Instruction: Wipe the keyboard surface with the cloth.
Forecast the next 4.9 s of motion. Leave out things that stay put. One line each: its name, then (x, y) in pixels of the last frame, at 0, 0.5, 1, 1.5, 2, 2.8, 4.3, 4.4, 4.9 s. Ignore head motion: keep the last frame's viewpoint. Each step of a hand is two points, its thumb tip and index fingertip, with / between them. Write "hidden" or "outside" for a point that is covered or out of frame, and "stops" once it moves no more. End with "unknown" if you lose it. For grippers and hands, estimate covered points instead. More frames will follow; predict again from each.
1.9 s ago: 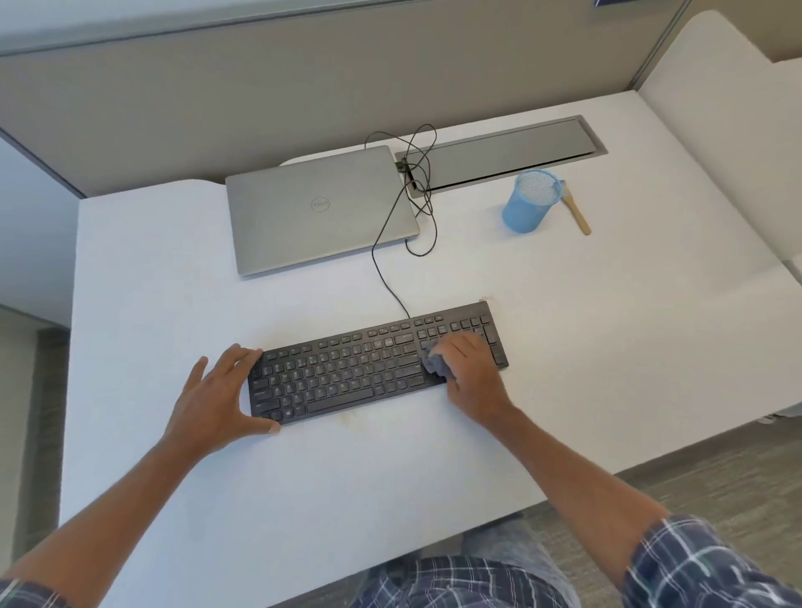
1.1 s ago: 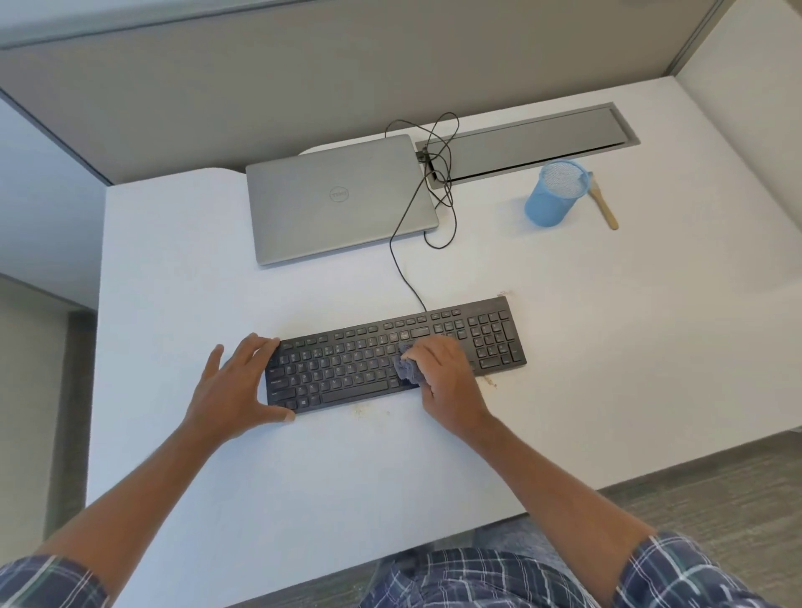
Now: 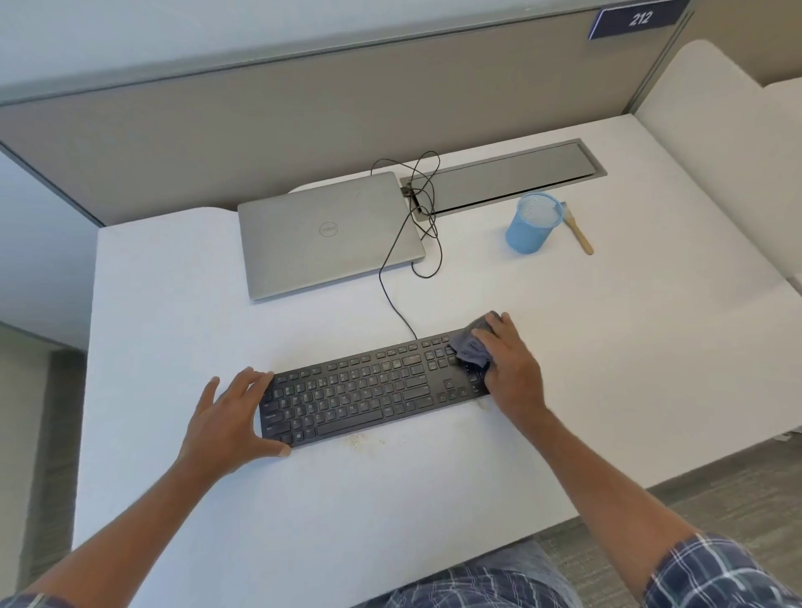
dark grey cloth: (471, 346) (465, 368) (380, 411) (347, 422) (462, 388) (431, 367) (259, 425) (282, 419) (291, 408)
left hand: (292, 453)/(268, 375) (293, 451)/(268, 373) (293, 452)/(269, 380) (291, 455)/(266, 379) (290, 453)/(266, 375) (290, 450)/(260, 370) (281, 452)/(243, 361) stops
right hand: (500, 367)/(480, 337) (490, 377)/(471, 351) (407, 413)/(394, 402) (367, 432)/(352, 423) (486, 404)/(461, 387) (453, 386)/(428, 368) (289, 419)/(272, 410) (325, 411)/(305, 405) (325, 417)/(306, 401)

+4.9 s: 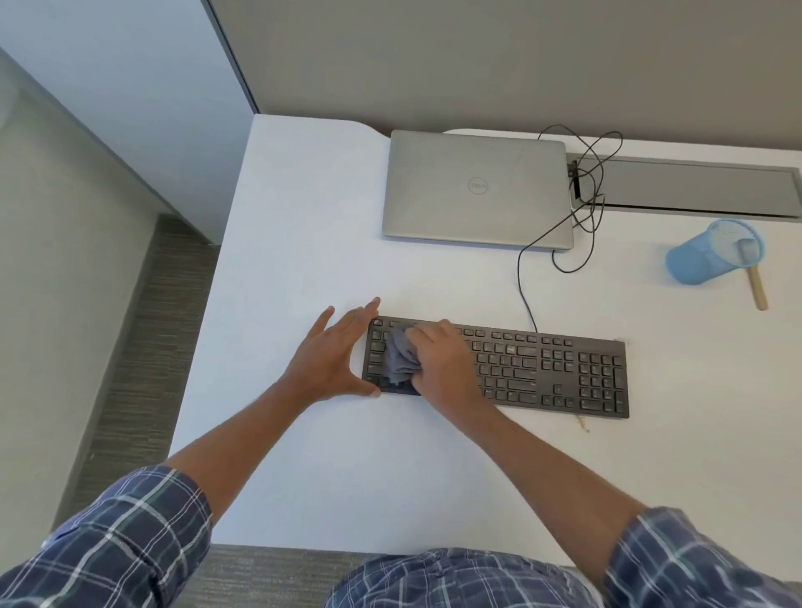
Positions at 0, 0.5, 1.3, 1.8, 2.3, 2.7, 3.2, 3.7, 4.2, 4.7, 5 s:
dark grey cloth: (400, 356) (510, 367) (449, 356) (361, 375) (535, 387) (404, 376) (537, 383) (415, 369) (441, 389) (461, 388) (382, 376)
left hand: (382, 395)/(374, 296) (381, 394)/(373, 296) (381, 395)/(371, 298) (372, 387)/(371, 301) (382, 395)/(375, 301) (382, 394)/(377, 302) (383, 393)/(376, 302) (383, 393)/(378, 304) (381, 395)/(377, 304) (365, 395)/(377, 302) (366, 392)/(379, 300)
right hand: (429, 377)/(417, 355) (539, 380)/(523, 362) (463, 381)/(455, 354) (383, 369)/(372, 365) (559, 403)/(545, 376) (430, 381)/(416, 365) (563, 410)/(556, 388) (435, 383)/(424, 366) (457, 390)/(448, 378) (473, 405)/(464, 382) (408, 389)/(396, 366)

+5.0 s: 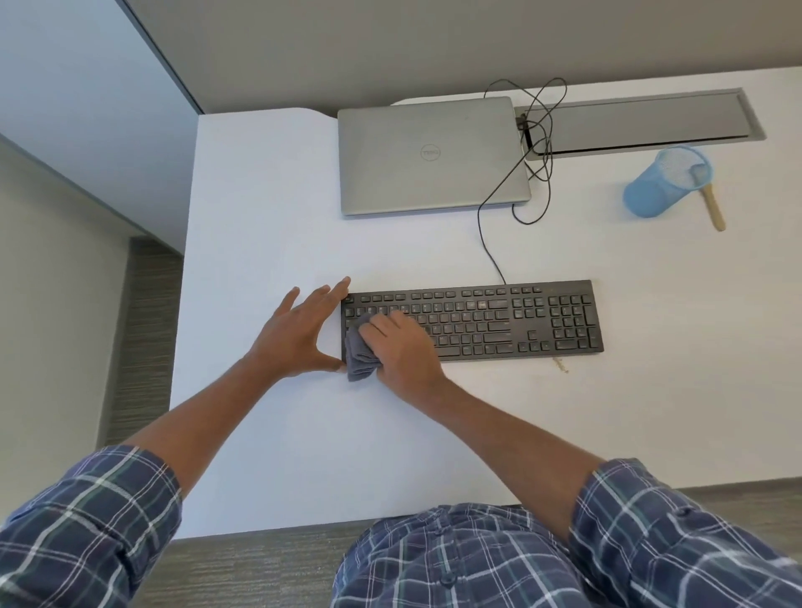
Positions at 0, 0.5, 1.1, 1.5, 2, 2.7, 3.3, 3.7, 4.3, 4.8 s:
dark grey cloth: (360, 350) (369, 365) (429, 350) (384, 368) (571, 348) (539, 328) (472, 322) (581, 291) (340, 352) (469, 357)
left hand: (347, 368)/(344, 276) (347, 365)/(346, 282) (354, 368)/(349, 277) (355, 369)/(350, 287) (355, 373)/(350, 292) (357, 371)/(353, 292) (358, 373)/(355, 295) (359, 374)/(355, 294) (352, 370)/(342, 274) (359, 369)/(352, 274)
right hand: (387, 358)/(373, 338) (395, 363)/(381, 345) (450, 362)/(434, 344) (404, 360)/(390, 353) (599, 369)/(582, 347) (574, 341)/(555, 318) (495, 336)/(488, 313) (588, 316)/(584, 297) (361, 351)/(350, 345) (483, 358)/(471, 347)

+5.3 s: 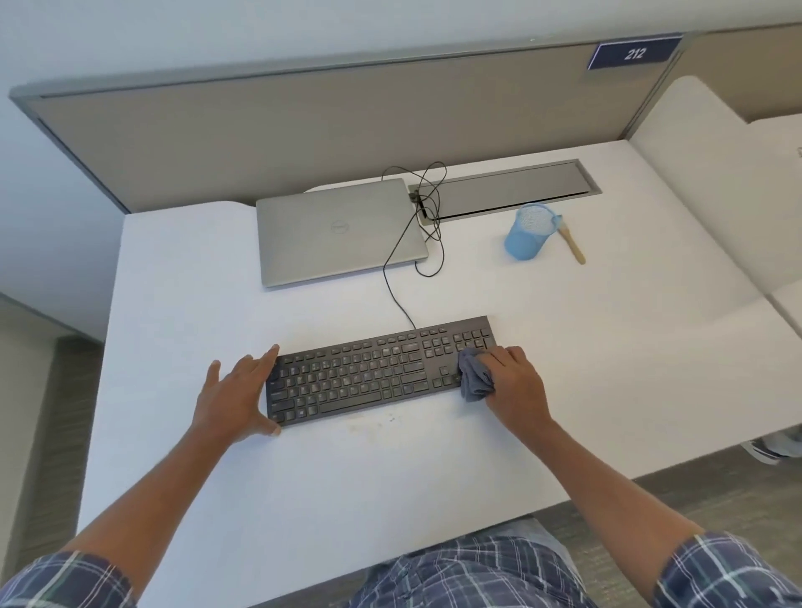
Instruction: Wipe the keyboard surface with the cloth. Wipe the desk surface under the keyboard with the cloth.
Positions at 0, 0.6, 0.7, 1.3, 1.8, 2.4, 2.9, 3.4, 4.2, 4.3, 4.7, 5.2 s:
dark grey cloth: (474, 375) (466, 355) (496, 342) (629, 307) (649, 298) (644, 285) (651, 300) (647, 303) stops
left hand: (283, 431)/(272, 341) (282, 423)/(273, 347) (290, 408)/(273, 349) (599, 308)/(602, 326) (629, 302)/(628, 303) (590, 290)/(590, 300) (646, 344)/(647, 358) (637, 326)/(627, 337) (623, 276)/(617, 256) (606, 260)/(603, 241) (580, 247)/(567, 234) (601, 282)/(582, 265)
right hand: (497, 392)/(483, 368) (498, 373)/(480, 349) (521, 367)/(506, 343) (630, 334)/(624, 302) (639, 320)/(642, 298) (672, 275)/(669, 271) (639, 267)/(626, 263) (654, 273)/(650, 256) (638, 288)/(644, 262) (627, 262)/(632, 241) (584, 233)/(582, 225) (611, 294)/(607, 280)

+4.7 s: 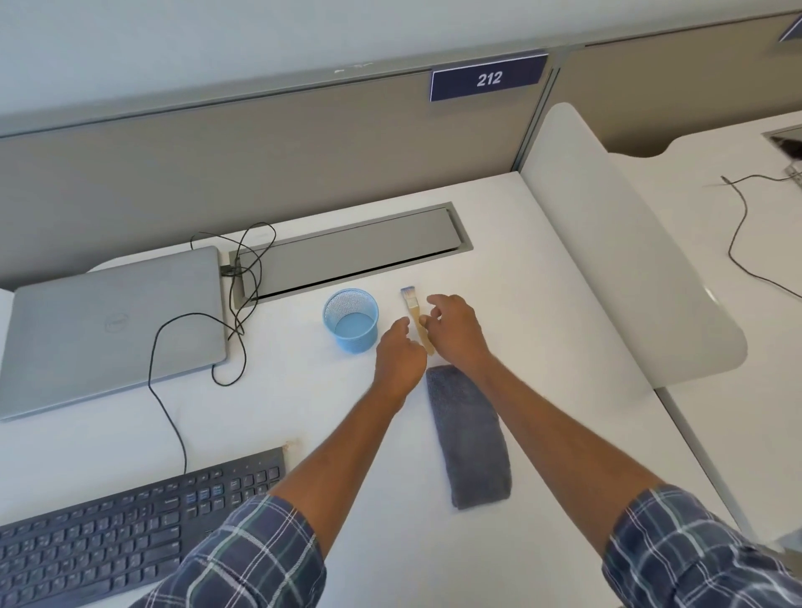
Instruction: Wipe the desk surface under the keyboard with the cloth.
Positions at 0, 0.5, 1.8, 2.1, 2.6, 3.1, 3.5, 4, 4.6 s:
dark grey cloth: (469, 436) (470, 446) (243, 486) (310, 434) (236, 488) (217, 463) outside (250, 529) (168, 530)
black keyboard: (132, 537) (132, 537) (132, 537) (131, 539) (101, 498) (29, 452) (32, 440) (32, 467) (18, 496)
left hand: (409, 345)/(405, 320) (433, 393)/(420, 362) (241, 499)/(251, 473) (147, 607)/(140, 479) (62, 588)/(86, 459) outside/(3, 402) outside outside/(0, 427) outside
right hand: (425, 318)/(429, 303) (451, 402)/(452, 380) (306, 476)/(283, 430) (361, 448)/(349, 403) (290, 486)/(269, 438) (263, 465)/(260, 418) outside (293, 539)/(303, 484) (227, 513)/(234, 462)

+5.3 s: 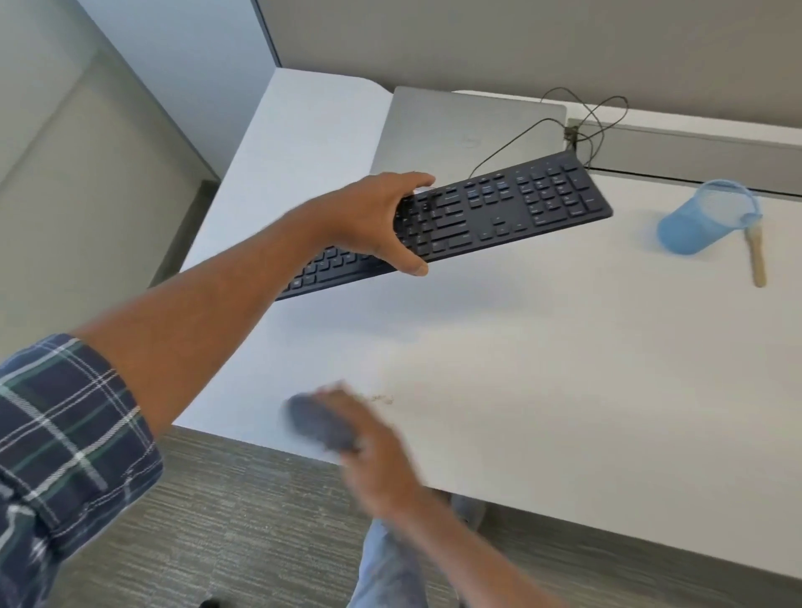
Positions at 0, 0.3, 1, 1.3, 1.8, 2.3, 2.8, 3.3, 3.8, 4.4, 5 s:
dark grey cloth: (320, 422) (659, 377) (252, 511) (460, 456) (629, 412) (779, 377) outside (780, 357) (771, 361) stops
black keyboard: (439, 224) (425, 256) (437, 289) (433, 308) (451, 312) stops
small wooden-handled brush: (756, 252) (756, 252) (756, 252) (756, 252) (756, 252) (756, 252) (756, 252) (756, 252) (756, 252) (757, 246) outside
left hand: (422, 270)/(431, 180) (411, 301)/(418, 209) (437, 340)/(448, 245) (446, 354)/(468, 263) (469, 357)/(491, 269) (725, 398)/(718, 341) outside (744, 314)/(740, 322) (769, 269)/(772, 259) (775, 267)/(775, 250) outside
right hand: (373, 429)/(363, 385) (657, 405)/(678, 383) (285, 505)/(285, 477) (479, 439)/(474, 433) (673, 400)/(647, 390) outside/(788, 357) outside (797, 410)/(792, 401) outside (786, 268)/(773, 269) outside

